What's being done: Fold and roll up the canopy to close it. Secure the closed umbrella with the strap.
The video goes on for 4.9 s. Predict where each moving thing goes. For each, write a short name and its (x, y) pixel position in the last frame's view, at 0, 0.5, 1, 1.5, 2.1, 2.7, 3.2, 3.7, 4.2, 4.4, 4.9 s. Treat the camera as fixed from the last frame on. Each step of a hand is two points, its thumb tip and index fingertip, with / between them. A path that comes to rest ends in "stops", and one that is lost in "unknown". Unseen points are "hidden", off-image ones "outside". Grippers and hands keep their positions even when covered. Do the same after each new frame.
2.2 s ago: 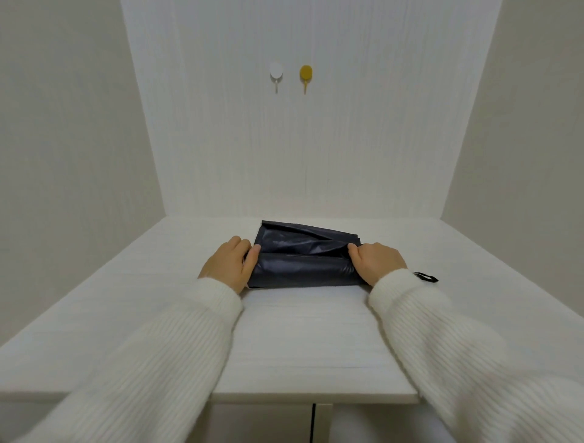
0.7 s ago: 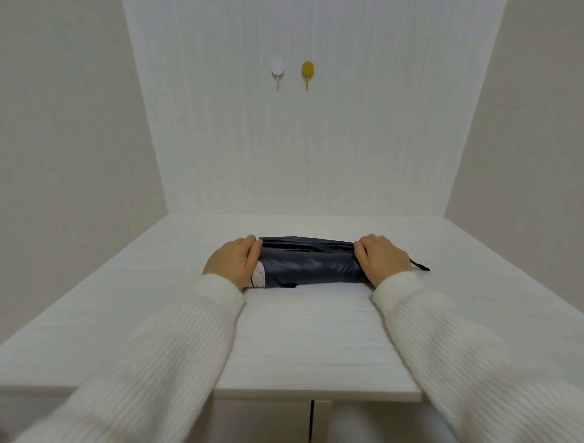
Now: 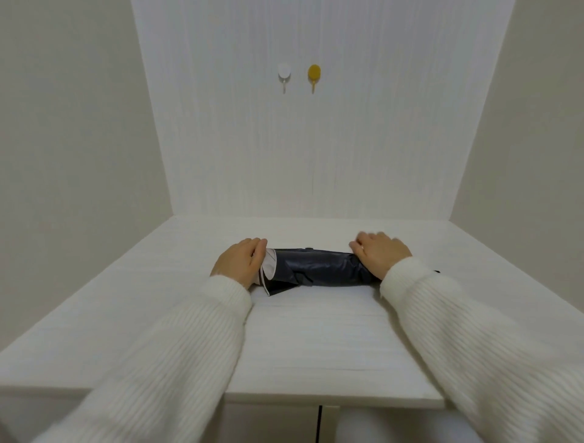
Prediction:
black folding umbrella: (321, 268) (319, 261) (323, 257) (335, 247) (341, 242) (355, 227) (349, 222) (349, 223) (347, 228) stops
left hand: (261, 239)/(256, 259) (257, 239)/(248, 249) (265, 236)/(259, 251) (288, 240)/(284, 241) (287, 226)/(286, 226) (319, 237)/(321, 245) (322, 260)/(319, 269) (300, 227)/(287, 223) (300, 223)/(297, 223) (303, 225)/(298, 225) (297, 225)/(295, 231)
right hand: (357, 249)/(357, 243) (324, 275)/(318, 248) (327, 256)/(317, 235) (343, 245)/(335, 229) (351, 242)/(341, 225) (369, 234)/(366, 215) (360, 234)/(361, 214) (359, 235)/(360, 216) (356, 238)/(355, 219) stops

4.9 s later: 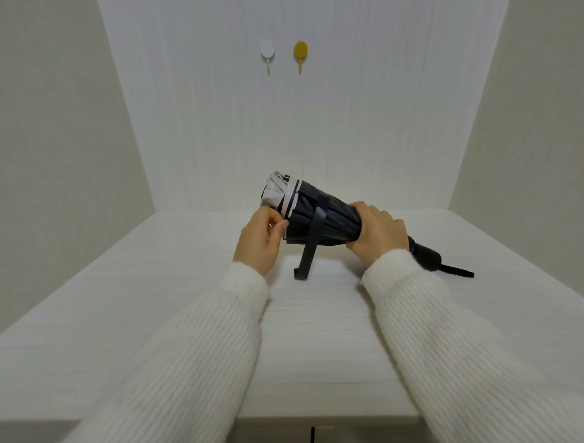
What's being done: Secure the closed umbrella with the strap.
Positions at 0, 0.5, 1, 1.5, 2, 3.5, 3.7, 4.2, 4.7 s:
black folding umbrella: (339, 222) (334, 222) (338, 207) (323, 223) (309, 256) (320, 263) (321, 264) (318, 264) (316, 264)
left hand: (284, 219)/(283, 226) (282, 233)/(278, 234) (302, 239)/(328, 274) (291, 237)/(308, 247) (270, 223)/(268, 232) (293, 229)/(293, 240) (292, 230)/(293, 242) (279, 220)/(285, 231) (277, 224)/(284, 231)
right hand: (352, 232)/(349, 212) (347, 233)/(343, 211) (350, 223)/(349, 200) (328, 228)/(323, 209) (320, 242)/(312, 216) (295, 274)/(296, 229) (293, 283)/(296, 226) (292, 279)/(293, 232) (293, 282)/(294, 236)

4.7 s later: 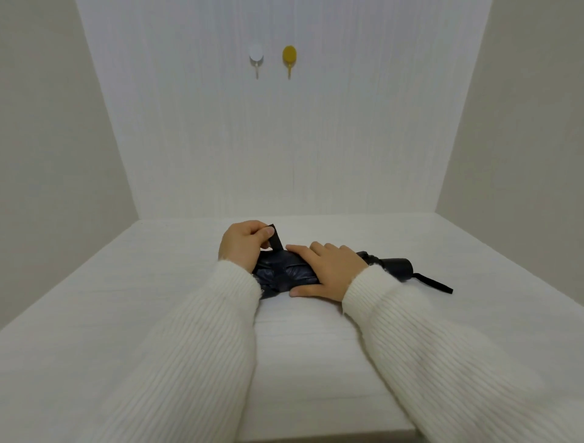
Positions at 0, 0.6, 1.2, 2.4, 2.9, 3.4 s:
black folding umbrella: (310, 270) (308, 269) (308, 268) (283, 232) (330, 251) (317, 259)
left hand: (270, 230)/(277, 238) (276, 256)/(282, 256) (272, 280)/(280, 249) (293, 229)/(295, 232) (351, 277)/(349, 249) (331, 254)/(317, 260)
right hand: (287, 290)/(286, 242) (288, 284)/(285, 247) (310, 287)/(307, 247) (325, 218)/(312, 228) (320, 224)/(337, 209) (313, 218)/(312, 222)

